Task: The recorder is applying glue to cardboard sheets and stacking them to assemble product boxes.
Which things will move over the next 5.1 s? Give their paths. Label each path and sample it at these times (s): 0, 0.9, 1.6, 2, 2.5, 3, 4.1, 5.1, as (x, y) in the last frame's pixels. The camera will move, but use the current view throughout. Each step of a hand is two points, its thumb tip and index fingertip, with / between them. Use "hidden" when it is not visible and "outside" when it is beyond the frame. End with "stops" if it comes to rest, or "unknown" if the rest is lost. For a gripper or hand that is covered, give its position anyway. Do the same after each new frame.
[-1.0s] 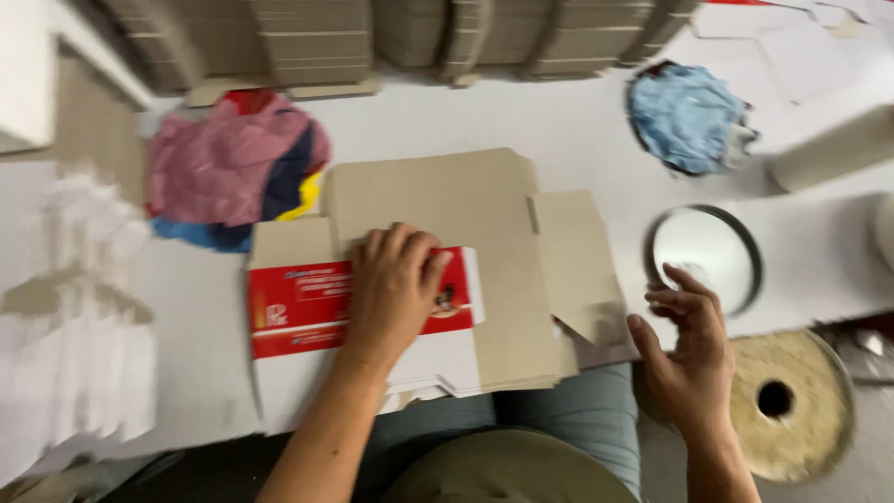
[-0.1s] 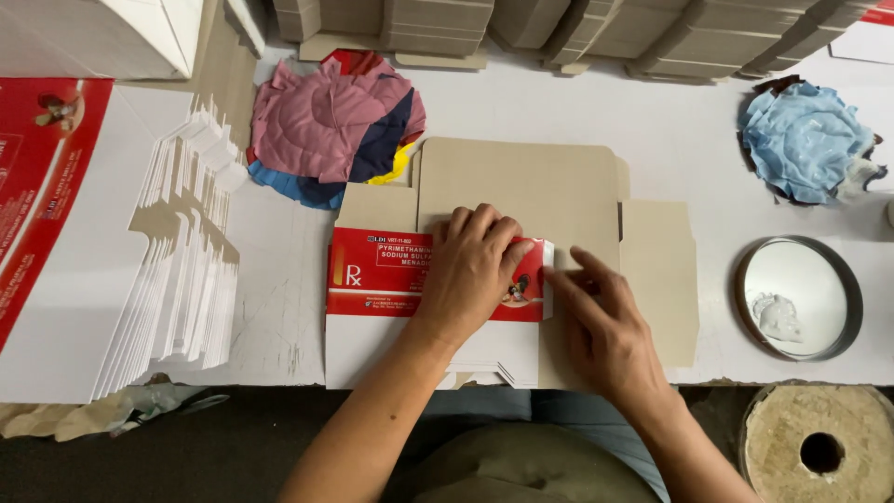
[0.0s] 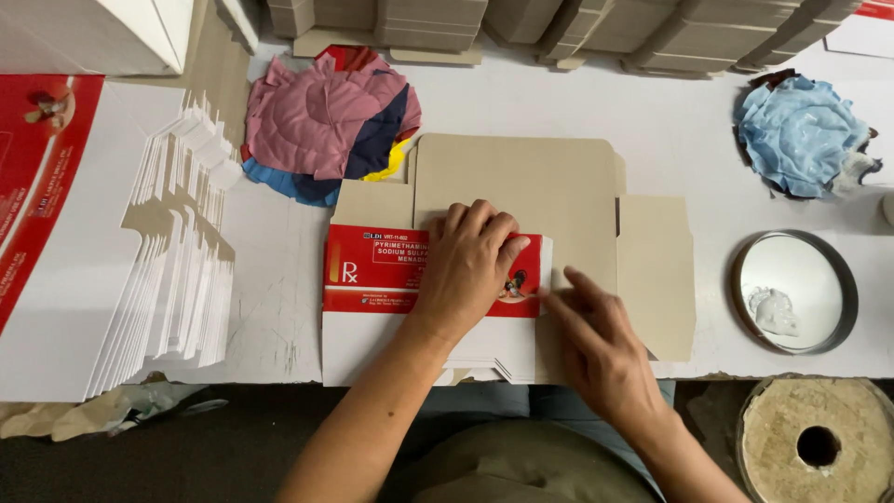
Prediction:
left hand: (528, 243)/(511, 234) (527, 244)/(512, 235) (525, 245)/(510, 235) (522, 244)/(506, 237) (522, 244)/(506, 235) (520, 244)/(504, 234) (486, 250)/(476, 231) (445, 271)/(417, 195)
right hand: (576, 327)/(549, 288) (573, 340)/(546, 291) (622, 352)/(608, 314) (676, 331)/(719, 285) (681, 330)/(731, 284) (678, 329)/(727, 291) (562, 292)/(563, 233) (513, 345)/(579, 218)

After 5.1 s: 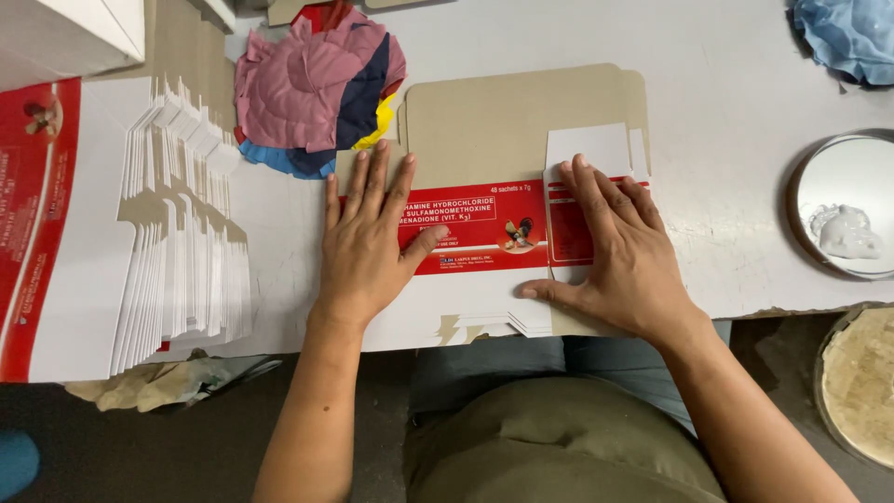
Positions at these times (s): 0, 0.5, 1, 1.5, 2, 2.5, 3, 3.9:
red and white cardboard box blank: (492, 217) (497, 213) (498, 211) (504, 213) (501, 202) (509, 193) (499, 215) (484, 225)
pink multicolored cloth pad: (319, 89) (319, 89) (319, 89) (319, 89) (362, 57) (457, 245) (465, 318) (278, 124)
left hand: (446, 232)/(407, 155) (443, 221)/(408, 148) (445, 227)/(406, 150) (418, 152)/(380, 80) (425, 90)/(405, 18) (524, 240)/(546, 176) (534, 303)/(530, 253) (369, 248)/(307, 189)
right hand: (521, 303)/(583, 160) (521, 293)/(587, 160) (522, 299)/(589, 158) (566, 242)/(591, 165) (576, 240)/(592, 169) (576, 235)/(592, 164) (577, 240)/(593, 170) (581, 242)/(637, 154)

